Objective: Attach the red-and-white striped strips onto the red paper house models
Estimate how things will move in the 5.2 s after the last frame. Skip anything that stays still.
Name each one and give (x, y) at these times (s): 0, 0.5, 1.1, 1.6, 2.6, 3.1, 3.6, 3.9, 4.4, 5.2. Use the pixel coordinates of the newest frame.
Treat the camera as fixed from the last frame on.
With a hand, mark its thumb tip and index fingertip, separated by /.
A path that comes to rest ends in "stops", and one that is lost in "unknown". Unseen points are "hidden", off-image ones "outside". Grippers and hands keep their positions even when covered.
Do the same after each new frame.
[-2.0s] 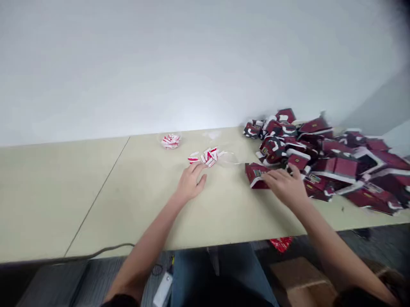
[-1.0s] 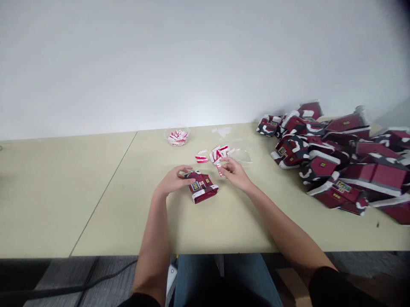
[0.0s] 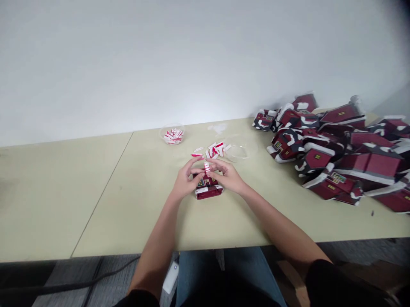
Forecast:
red paper house model: (208, 186) (207, 186) (206, 187) (203, 187) (211, 186) (84, 176) outside outside hidden hidden
red paper house model: (335, 187) (335, 187) (335, 187) (335, 187) (335, 187) (335, 187) (335, 187) (337, 179) (279, 191) (187, 183)
red-and-white striped strip: (207, 169) (203, 172) (199, 175) (199, 178) hidden hidden hidden hidden hidden hidden
left hand: (206, 174)/(200, 158) (202, 172)/(197, 171) (196, 178)/(197, 177) (195, 179)/(198, 178) (214, 190)/(213, 174) (120, 180)/(99, 168) (198, 178)/(197, 166) (188, 177)/(187, 166) (198, 182)/(196, 169) (177, 177)/(176, 162)
right hand: (207, 174)/(205, 161) (207, 173)/(201, 167) (205, 177)/(202, 174) (205, 177)/(202, 177) (217, 173)/(211, 160) (224, 168)/(217, 158) (297, 168)/(303, 158) (310, 175)/(334, 163) (274, 197)/(279, 182) (212, 166)/(204, 163)

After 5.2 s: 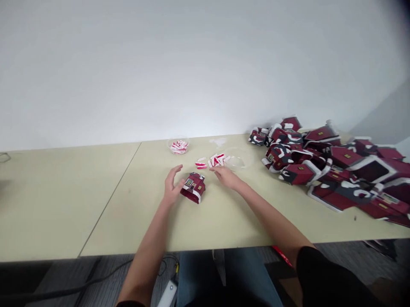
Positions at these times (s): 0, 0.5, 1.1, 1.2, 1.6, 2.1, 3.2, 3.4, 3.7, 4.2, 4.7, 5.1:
red paper house model: (193, 187) (199, 187) (198, 190) (198, 189) (199, 187) (200, 186) (200, 185) (200, 185) (200, 184) (202, 187) (132, 183) (29, 180)
left hand: (186, 180)/(183, 168) (192, 179)/(196, 175) (197, 180)/(196, 173) (198, 182)/(198, 173) (192, 179)/(193, 177) (191, 179)/(192, 178) (187, 181)/(190, 182) (188, 181)/(191, 182) (188, 181)/(191, 181) (194, 179)/(196, 180) (133, 176)/(129, 168) (150, 174)/(135, 161)
right hand: (215, 173)/(208, 170) (204, 169)/(201, 167) (198, 178)/(195, 170) (197, 178)/(195, 170) (199, 179)/(200, 178) (201, 179)/(199, 179) (203, 179)/(203, 184) (203, 180)/(201, 182) (206, 179)/(200, 181) (213, 185)/(198, 180) (222, 179)/(212, 171) (253, 172)/(251, 162)

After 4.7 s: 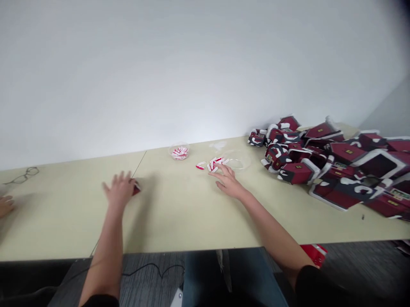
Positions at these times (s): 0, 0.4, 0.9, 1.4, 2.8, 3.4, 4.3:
red paper house model: (133, 187) (55, 185) (55, 185) hidden hidden hidden hidden
red paper house model: (297, 173) (297, 173) (301, 173) (278, 177) (205, 186) (207, 189) (211, 194)
red-and-white striped strip: hidden hidden hidden hidden hidden (211, 171) (205, 182)
left hand: (138, 182)/(135, 175) (153, 180)/(139, 168) (195, 183)/(191, 171) (205, 189)/(205, 176) (202, 182)/(198, 172) (204, 180)/(202, 177) (206, 185)/(204, 183)
right hand: (219, 182)/(209, 175) (249, 173)/(247, 164) (287, 178)/(307, 168) (276, 177)/(293, 167) (220, 177)/(211, 172) (213, 169)/(216, 170) (206, 181)/(205, 178)

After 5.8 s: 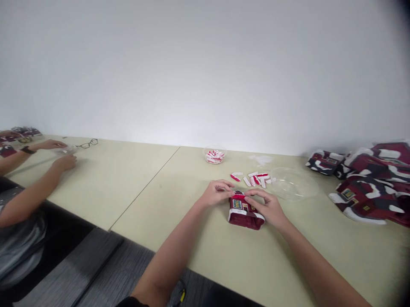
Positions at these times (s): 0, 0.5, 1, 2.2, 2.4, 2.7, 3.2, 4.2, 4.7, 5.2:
red paper house model: (245, 211) (247, 209) (251, 210) (239, 214) (239, 217) (250, 225) (261, 244) (56, 173) (56, 173) hidden
left hand: (236, 195)/(235, 194) (238, 196)/(236, 195) (238, 196)/(236, 196) (237, 197)/(235, 198) (238, 198)/(236, 199) (248, 210)/(242, 201) (241, 218)/(231, 198) (232, 196)/(229, 181) (229, 197)/(227, 186) (237, 206)/(233, 190)
right hand: (246, 197)/(244, 196) (246, 199)/(245, 201) (247, 198)/(244, 199) (248, 201)/(245, 203) (248, 200)/(246, 203) (249, 200)/(246, 204) (251, 201)/(246, 195) unknown

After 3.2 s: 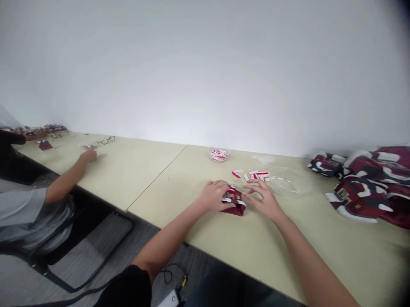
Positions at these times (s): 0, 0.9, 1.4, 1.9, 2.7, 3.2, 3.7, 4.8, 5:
red paper house model: (233, 202) (102, 156) (102, 156) hidden hidden hidden hidden hidden hidden
red paper house model: hidden hidden hidden hidden (230, 178) (236, 182) (230, 180) (227, 194) (229, 195)
left hand: (237, 206)/(230, 189) (231, 188)/(229, 175) (228, 189)/(227, 180) (235, 196)/(232, 183) (230, 183)/(225, 175) (238, 194)/(233, 179) (236, 192)/(233, 179) (219, 177)/(221, 182) (220, 178)/(221, 180)

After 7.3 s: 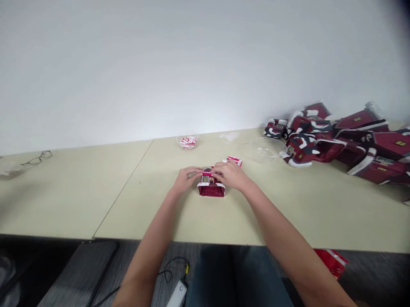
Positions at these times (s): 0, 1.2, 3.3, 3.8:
red paper house model: (211, 183) (201, 183) outside outside
left hand: (202, 173)/(203, 173) (202, 179)/(204, 177) (204, 170)/(194, 157) (205, 172)/(198, 160)

